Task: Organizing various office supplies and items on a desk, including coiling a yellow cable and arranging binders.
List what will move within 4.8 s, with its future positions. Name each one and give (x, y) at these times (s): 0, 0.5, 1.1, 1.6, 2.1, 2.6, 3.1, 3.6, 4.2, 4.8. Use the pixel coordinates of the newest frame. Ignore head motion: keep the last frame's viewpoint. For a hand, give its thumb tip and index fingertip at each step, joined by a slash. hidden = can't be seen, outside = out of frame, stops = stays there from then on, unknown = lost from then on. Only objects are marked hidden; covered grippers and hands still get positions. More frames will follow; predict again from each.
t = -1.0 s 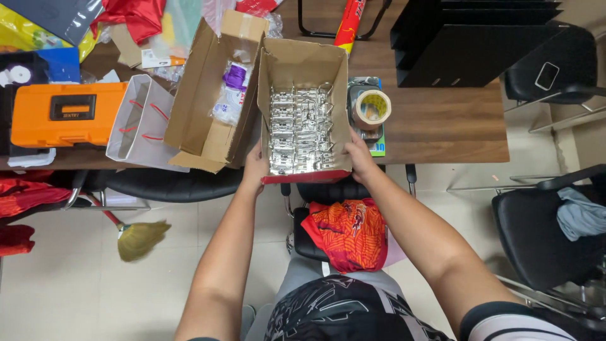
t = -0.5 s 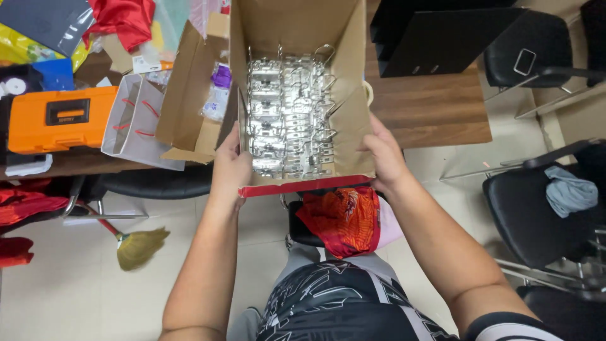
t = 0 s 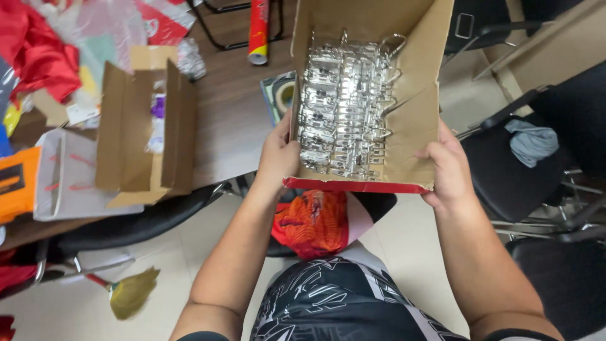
red cardboard box of metal binder mechanisms: (365, 99) (403, 96) (402, 107) (398, 106) (397, 94) (393, 77) (402, 60) stops
stack of stationery packs topped with a tape roll: (281, 98) (281, 98) (281, 98) (281, 98) (281, 98) (281, 98) (281, 98) (281, 98) (314, 82) (317, 76)
left hand: (296, 144)/(302, 103) (352, 116)/(364, 92) (333, 106)/(335, 100) (371, 158)/(364, 150) (345, 120)/(344, 111) (348, 100)/(342, 92) (337, 128)/(333, 120) (284, 119)/(279, 121) (299, 108)/(292, 104) (223, 160)/(217, 138)
right hand: (420, 151)/(407, 108) (430, 141)/(435, 114) (427, 143)/(440, 126) (482, 81)/(458, 79) (481, 110)/(468, 99) (477, 84)/(466, 77) (441, 119)/(441, 119) (347, 105)/(345, 105) (341, 99)/(339, 101) (252, 141)/(257, 122)

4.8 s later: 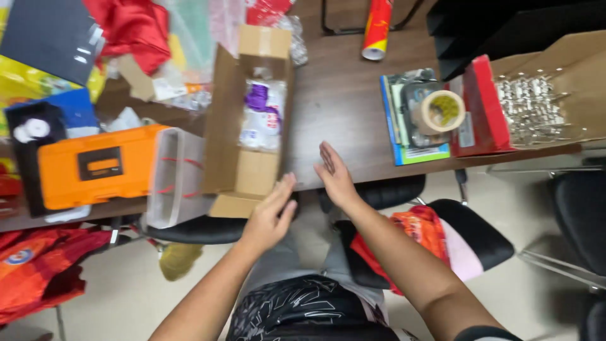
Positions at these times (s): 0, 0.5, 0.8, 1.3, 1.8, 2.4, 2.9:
long brown cardboard box with a purple and white packet: (250, 121) (231, 125) (242, 121) (323, 116) (295, 95) stops
white paper bag with red handles: (178, 177) (178, 177) (178, 177) (178, 177) (178, 177) (206, 169) (286, 135)
left hand: (295, 204)/(294, 178) (222, 154)/(207, 129) (225, 158)/(201, 131) (306, 162)/(306, 141) (187, 174)/(172, 144) (193, 214)/(183, 170) (284, 182)/(265, 138)
right hand: (317, 167)/(324, 144) (271, 149)/(291, 121) (296, 148)/(304, 117) (363, 136)/(368, 107) (253, 123)/(251, 94) (203, 134)/(205, 120) (286, 94)/(276, 86)

